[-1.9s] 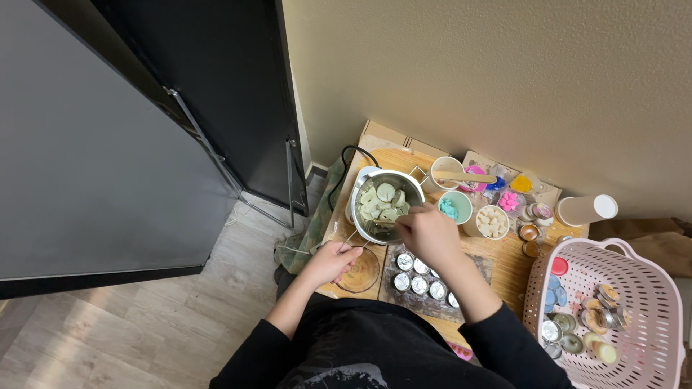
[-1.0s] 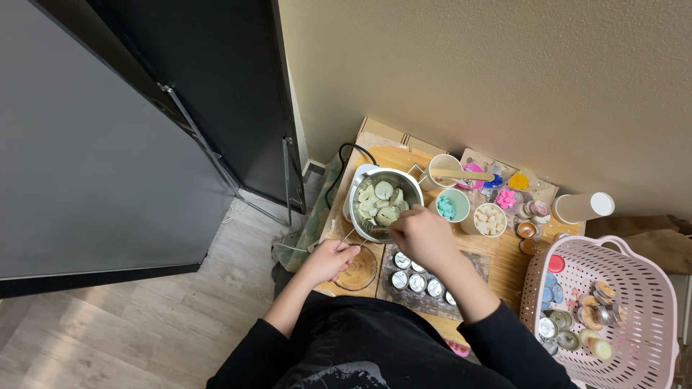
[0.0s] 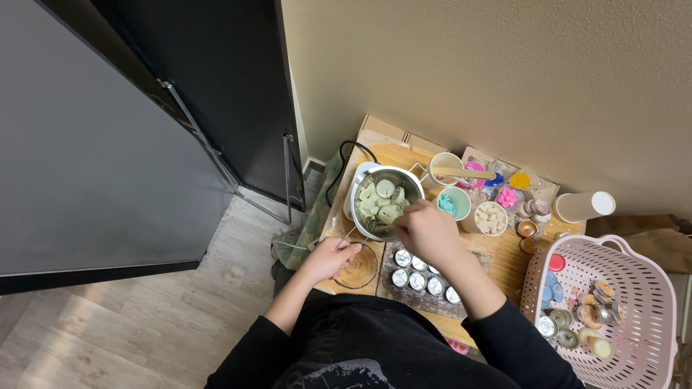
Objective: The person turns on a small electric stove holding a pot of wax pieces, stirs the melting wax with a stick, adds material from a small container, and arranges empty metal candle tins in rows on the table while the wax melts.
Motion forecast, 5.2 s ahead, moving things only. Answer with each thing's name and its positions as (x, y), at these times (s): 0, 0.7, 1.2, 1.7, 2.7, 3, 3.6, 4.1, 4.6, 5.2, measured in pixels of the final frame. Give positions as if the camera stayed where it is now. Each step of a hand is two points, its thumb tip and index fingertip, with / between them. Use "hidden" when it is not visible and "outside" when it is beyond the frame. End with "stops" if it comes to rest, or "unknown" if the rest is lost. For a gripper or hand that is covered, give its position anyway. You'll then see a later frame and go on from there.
wooden stirring stick: (382, 227) (381, 226) (382, 226) (383, 224) (388, 226) (387, 227) (387, 225) (393, 223) (393, 230) (397, 229)
right hand: (398, 228)/(401, 230) (394, 227)/(398, 229) (393, 231)/(396, 233) (394, 226)/(398, 227) (404, 230)/(405, 233) (403, 230)/(405, 234) (404, 230)/(405, 233) (408, 228)/(406, 231) (407, 238)/(412, 245) (413, 244)/(416, 249)

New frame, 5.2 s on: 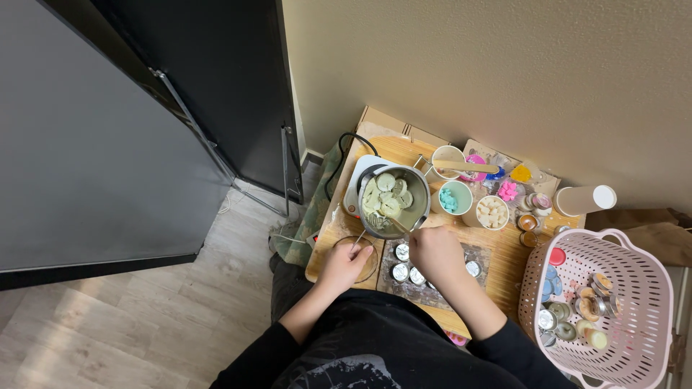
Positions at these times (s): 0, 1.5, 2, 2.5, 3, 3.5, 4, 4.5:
wooden stirring stick: (398, 225) (400, 216) (396, 208) (391, 206) (391, 208) (391, 209) (387, 195) (404, 191)
left hand: (370, 248)/(354, 264) (370, 246)/(361, 262) (360, 239)/(351, 255) (359, 237)/(346, 252) stops
right hand: (414, 240)/(418, 245) (415, 224)/(419, 228) (407, 216)/(413, 219) (410, 216)/(413, 220) (410, 216)/(414, 221) (408, 216)/(410, 218) (400, 198)/(398, 198) (421, 196)/(422, 199)

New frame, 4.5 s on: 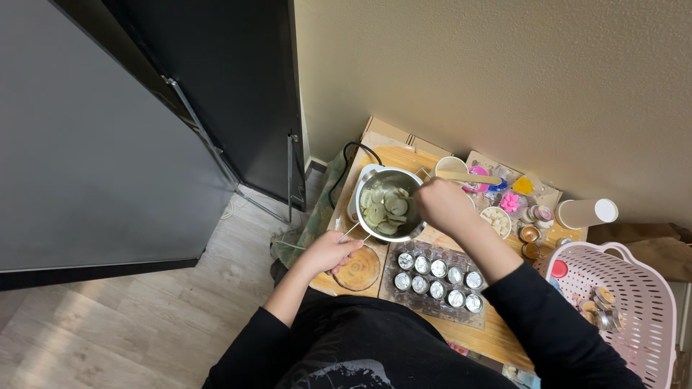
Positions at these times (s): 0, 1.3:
right hand: (423, 203)/(424, 206) (393, 222)/(394, 222)

